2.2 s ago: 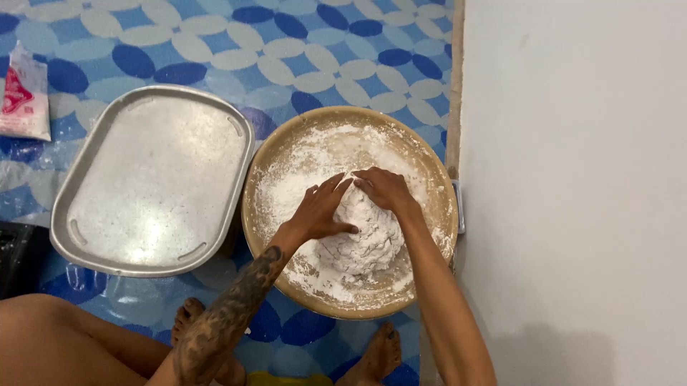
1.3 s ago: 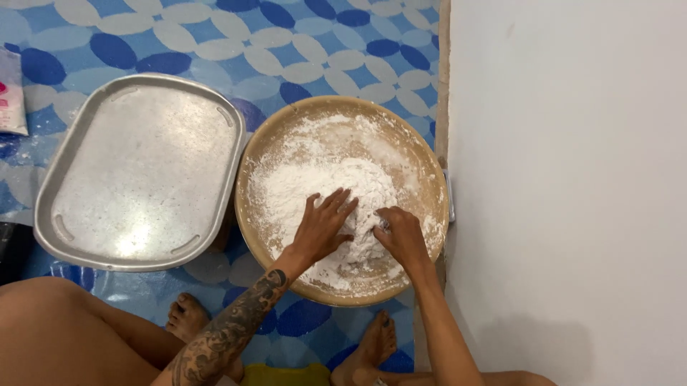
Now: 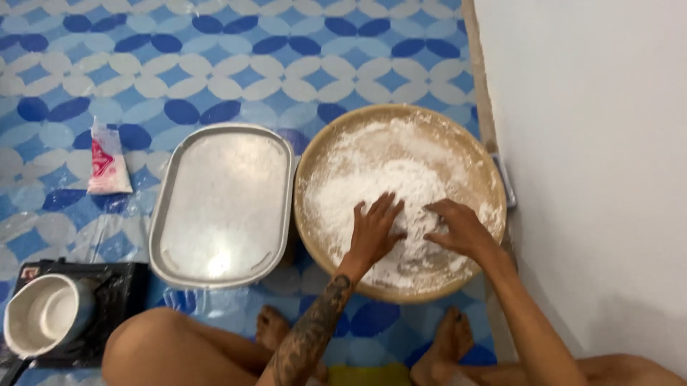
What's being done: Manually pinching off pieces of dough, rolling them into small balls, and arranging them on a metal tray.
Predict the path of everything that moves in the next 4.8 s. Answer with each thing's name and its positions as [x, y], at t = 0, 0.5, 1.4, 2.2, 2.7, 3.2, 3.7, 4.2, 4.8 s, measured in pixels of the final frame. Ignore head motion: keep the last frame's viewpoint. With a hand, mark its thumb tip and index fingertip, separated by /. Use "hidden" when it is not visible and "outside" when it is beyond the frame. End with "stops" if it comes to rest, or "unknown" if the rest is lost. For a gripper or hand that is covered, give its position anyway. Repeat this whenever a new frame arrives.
small white dough piece: hidden [432, 211] [439, 207] [422, 212] [435, 208] [433, 201] [424, 201] [419, 193] [412, 199]
left hand: [403, 238]/[402, 203] [401, 235]/[399, 202] [396, 230]/[395, 200] [395, 230]/[395, 198] [394, 231]/[394, 199] [396, 231]/[395, 198] [412, 215]/[406, 190] [415, 202]/[418, 190] [409, 208]/[407, 193]
right hand: [429, 237]/[427, 210] [427, 222]/[430, 208] [431, 214]/[435, 203] [415, 221]/[416, 207] [421, 214]/[429, 204] [424, 208]/[432, 203] [417, 208]/[424, 193] [423, 191]/[425, 188] [423, 194]/[422, 194]

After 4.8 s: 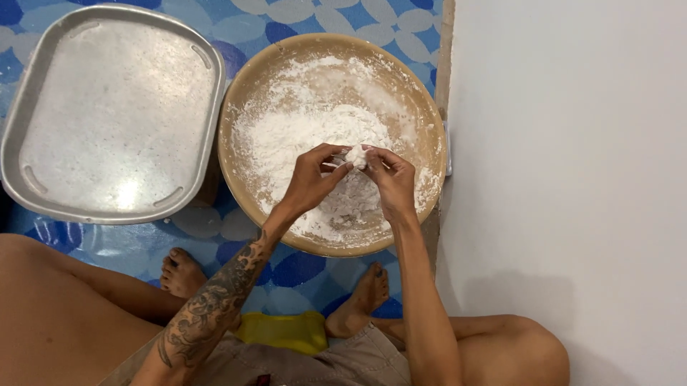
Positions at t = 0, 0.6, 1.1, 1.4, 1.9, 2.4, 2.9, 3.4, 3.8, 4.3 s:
small white dough piece: [357, 157] [352, 158] [350, 158] [348, 158] [348, 154] [347, 155] [344, 159] [352, 160] [345, 158] [344, 162]
left hand: [352, 166]/[353, 149] [344, 157]/[350, 148] [346, 163]/[344, 149] [346, 160]/[348, 149] [347, 165]/[346, 146] [338, 163]/[338, 153] [338, 166]/[339, 159] [342, 168]/[341, 155] [336, 164]/[335, 152] [336, 170]/[339, 155]
right hand: [370, 154]/[369, 153] [360, 155]/[359, 157] [357, 155]/[359, 151] [345, 161]/[350, 150] [351, 153]/[353, 146] [344, 165]/[348, 150] [349, 159]/[344, 149] [363, 154]/[350, 149] [344, 164]/[339, 150] [348, 170]/[343, 149]

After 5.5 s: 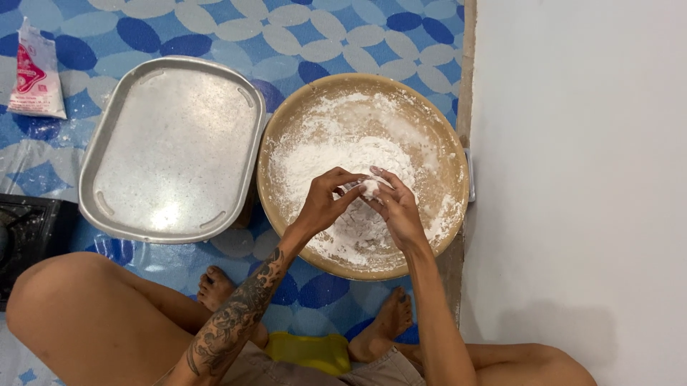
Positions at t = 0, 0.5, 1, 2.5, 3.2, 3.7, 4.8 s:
small white dough piece: [370, 188] [369, 185] [366, 187] [375, 192] [383, 185] [385, 186] [369, 184]
left hand: [362, 189]/[366, 178] [363, 193]/[362, 182] [362, 191]/[363, 174] [370, 197]/[373, 181] [382, 186]/[380, 174] [379, 192]/[378, 181] [365, 206]/[368, 175]
right hand: [374, 192]/[373, 168] [373, 192]/[370, 175] [371, 193]/[370, 180] [378, 191]/[383, 182] [387, 187]/[392, 186] [386, 197]/[397, 181] [372, 183]/[378, 180]

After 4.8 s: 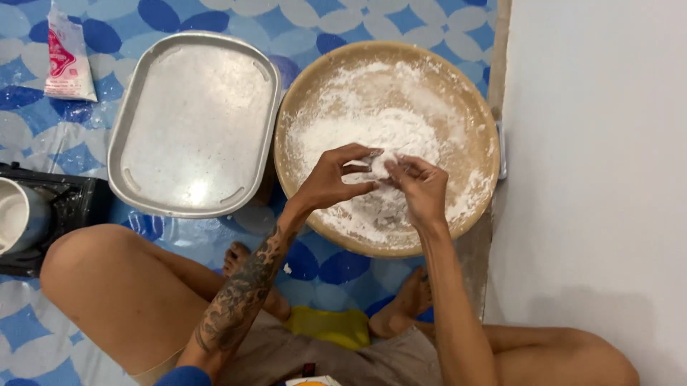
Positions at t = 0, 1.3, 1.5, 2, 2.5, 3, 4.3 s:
left hand: [380, 187]/[383, 154] [378, 167]/[380, 153] [382, 176]/[375, 136] [385, 169]/[378, 140] [382, 161]/[382, 141] [383, 171]/[381, 151] [381, 161]/[379, 145]
right hand: [388, 163]/[394, 159] [389, 160]/[387, 152] [391, 158]/[394, 152] [383, 161]/[382, 150] [388, 159]/[392, 142] [391, 158]/[392, 158] [389, 165]/[405, 152]

